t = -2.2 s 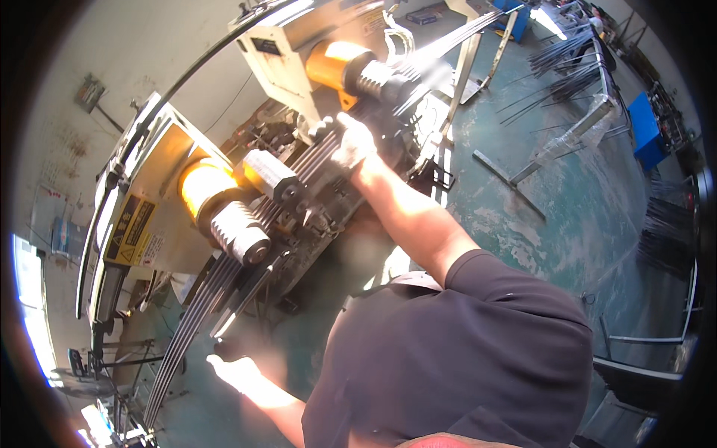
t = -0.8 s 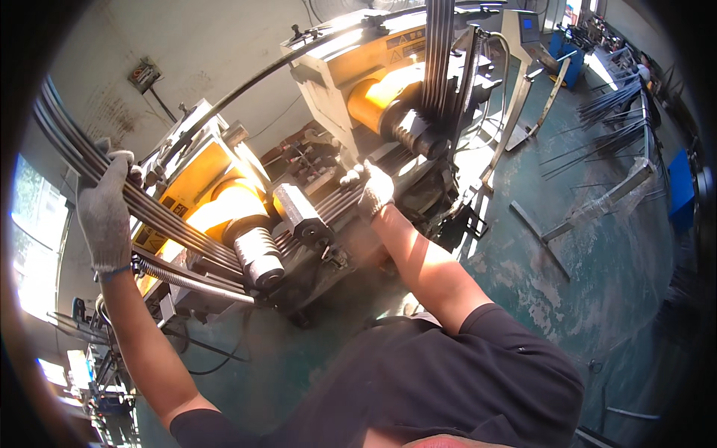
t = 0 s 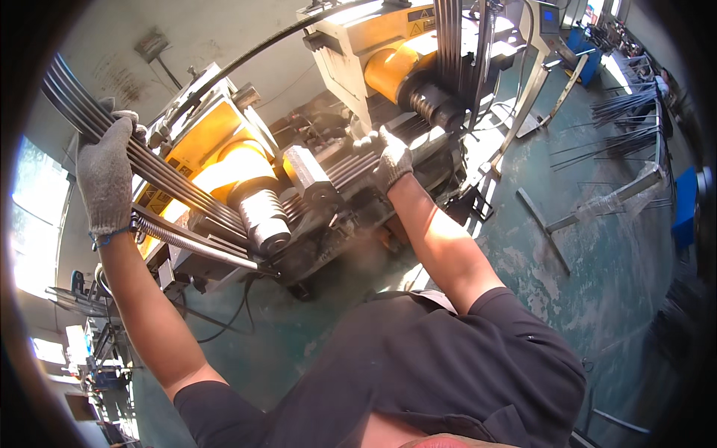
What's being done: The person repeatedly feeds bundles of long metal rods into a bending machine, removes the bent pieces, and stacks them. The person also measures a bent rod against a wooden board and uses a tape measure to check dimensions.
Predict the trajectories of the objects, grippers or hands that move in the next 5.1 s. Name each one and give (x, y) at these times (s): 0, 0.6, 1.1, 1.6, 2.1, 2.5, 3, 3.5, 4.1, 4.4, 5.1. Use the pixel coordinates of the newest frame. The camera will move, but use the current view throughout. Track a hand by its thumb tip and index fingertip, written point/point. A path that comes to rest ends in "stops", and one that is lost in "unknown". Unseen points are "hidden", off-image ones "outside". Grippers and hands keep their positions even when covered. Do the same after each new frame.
bundle of dark metal rods: (350, 170) (352, 168) (358, 173) (360, 172) (362, 170) (365, 173) (533, 244) (644, 244) (656, 169) (660, 158) hidden
left hand: (126, 116)/(121, 107) (119, 128)/(115, 118) (111, 134)/(107, 125) (126, 142)/(116, 139) (130, 151)/(129, 150) (124, 156)/(122, 155) (196, 364)/(186, 339) (489, 307)/(489, 301) (549, 249)/(540, 244) (544, 263)/(535, 259) (500, 350)/(492, 346)
right hand: (386, 127)/(378, 128) (380, 136)/(376, 138) (383, 139)/(377, 143) (383, 141)/(382, 144) (384, 143)/(380, 146) (384, 143)/(383, 143) (534, 197)/(529, 202) (652, 206)/(650, 210) (656, 169)/(658, 171) (662, 165)/(667, 169) (544, 273)/(543, 266)

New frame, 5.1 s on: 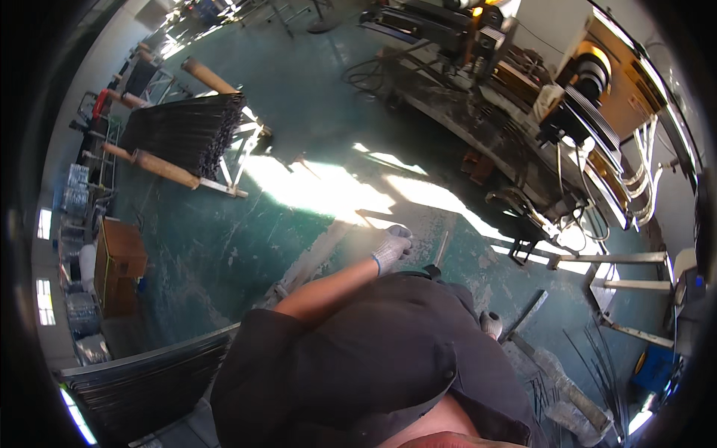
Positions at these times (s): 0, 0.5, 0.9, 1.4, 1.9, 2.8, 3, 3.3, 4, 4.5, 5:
bundle of dark metal rods: hidden hidden hidden hidden hidden (181, 117) (197, 118) (211, 122) (237, 124) (249, 121) (238, 119)
left hand: (411, 243)/(412, 238) (309, 224)/(309, 218) (231, 180)/(231, 180) (200, 174)/(202, 174) (197, 198)/(201, 203) (197, 155)/(201, 157) (199, 138)/(204, 140) (204, 116)/(209, 115) (243, 121)/(245, 116) (249, 113)/(255, 115) (232, 115)/(237, 114)
right hand: (485, 312)/(490, 311) (453, 210)/(453, 214) (330, 135)/(339, 129) (223, 116)/(232, 100) (222, 116)/(227, 110) (207, 117)/(217, 118) (227, 117)/(237, 119) (285, 134)/(294, 136) (281, 140)/(291, 140) (293, 128)/(304, 130) (265, 127)/(281, 124)

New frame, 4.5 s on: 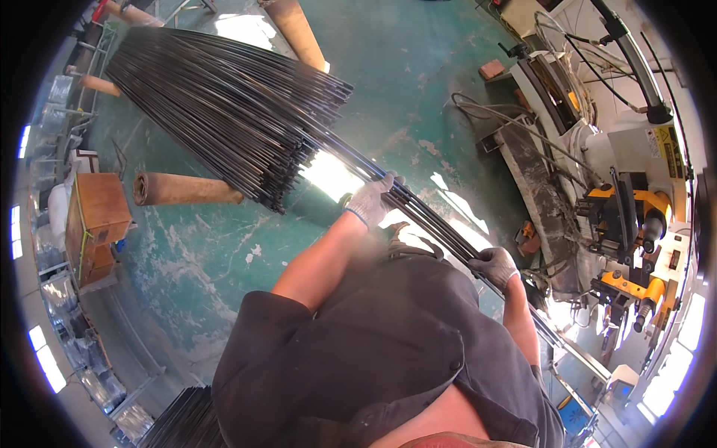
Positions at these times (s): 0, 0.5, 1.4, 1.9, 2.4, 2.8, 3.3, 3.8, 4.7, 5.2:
bundle of dark metal rods: (387, 186) (367, 173) (422, 217) (545, 274) (610, 253) (625, 253) (627, 262) (622, 261) (629, 243) (628, 210)
left hand: (391, 175)/(395, 176) (352, 154)/(361, 156) (331, 119)/(344, 119) (525, 190)/(525, 186) (594, 115)/(593, 114) (600, 121)/(600, 128) (590, 94)/(590, 102) (609, 132)/(606, 136) (583, 64)/(587, 78) outside
right hand: (471, 264)/(477, 264) (437, 247)/(452, 242) (518, 311)/(523, 310) (561, 321)/(564, 312) (604, 312)/(610, 308) (625, 282)/(624, 281) (630, 292)/(629, 290) (621, 269)/(622, 267) (605, 304)/(605, 290) (549, 235)/(539, 234)

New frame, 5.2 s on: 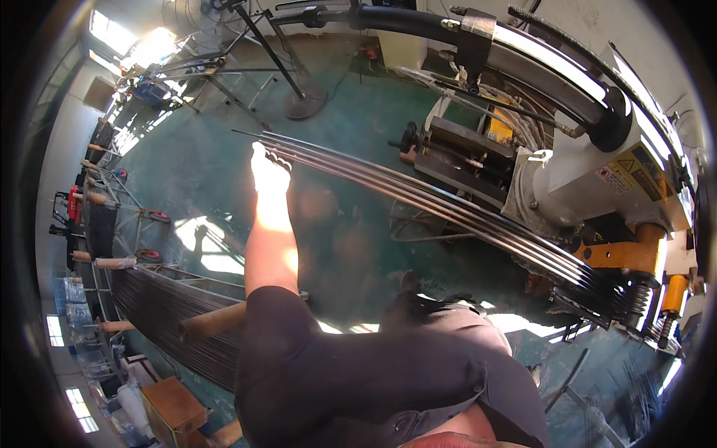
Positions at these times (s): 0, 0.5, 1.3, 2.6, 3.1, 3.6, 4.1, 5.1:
bundle of dark metal rods: (599, 291) (595, 284) (502, 214) (641, 313) stops
left hand: (256, 143)/(271, 140) (235, 147)/(232, 149) (261, 116)/(290, 120) (315, 190)/(321, 196) (448, 269)/(445, 267) (511, 282)/(506, 283) (503, 309)/(499, 309) (480, 347)/(478, 346)
right hand: (532, 320)/(523, 322) (504, 312)/(497, 316) (443, 303)/(437, 310) (450, 352)/(451, 355) (516, 359)/(514, 358) (529, 377)/(524, 383) (579, 342)/(574, 345) (566, 364)/(564, 362)

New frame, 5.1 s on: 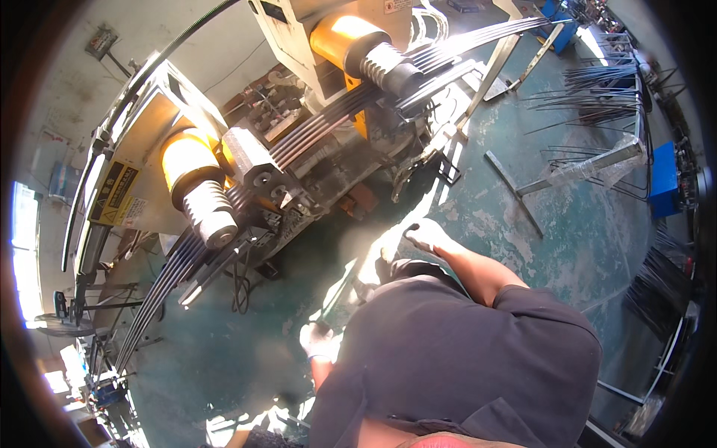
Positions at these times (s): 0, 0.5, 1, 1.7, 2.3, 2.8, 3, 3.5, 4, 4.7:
left hand: (318, 322)/(318, 323) (220, 305)/(227, 306) (97, 293)/(104, 287) unknown
right hand: (413, 234)/(416, 233) (338, 108)/(326, 108) (337, 91)/(328, 98) (350, 83)/(344, 84) (348, 88)/(343, 90) (352, 86)/(348, 87) (351, 87)/(346, 88) (350, 99)/(346, 101) (349, 102)/(345, 105) (345, 105)/(344, 108)

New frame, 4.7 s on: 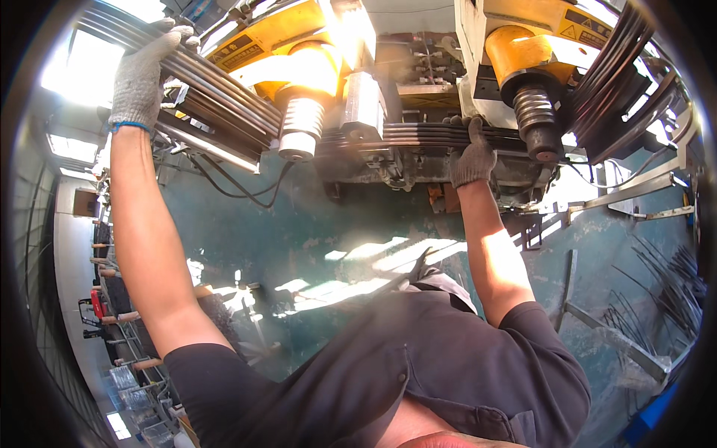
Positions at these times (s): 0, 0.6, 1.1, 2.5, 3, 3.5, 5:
bundle of dark metal rods: (412, 136) (471, 293) (576, 420) hidden hidden hidden hidden
left hand: (175, 36)/(175, 25) (184, 237)/(183, 213) (409, 320)/(418, 322) (487, 379)/(483, 372) (371, 388)/(370, 384) (315, 385)/(316, 382) (235, 374)/(238, 372)
right hand: (475, 116)/(472, 119) (539, 245)/(535, 246) (620, 398)/(616, 395) (638, 361)/(642, 364) (495, 351)/(498, 344) (339, 319)/(342, 307) (220, 333)/(220, 324)

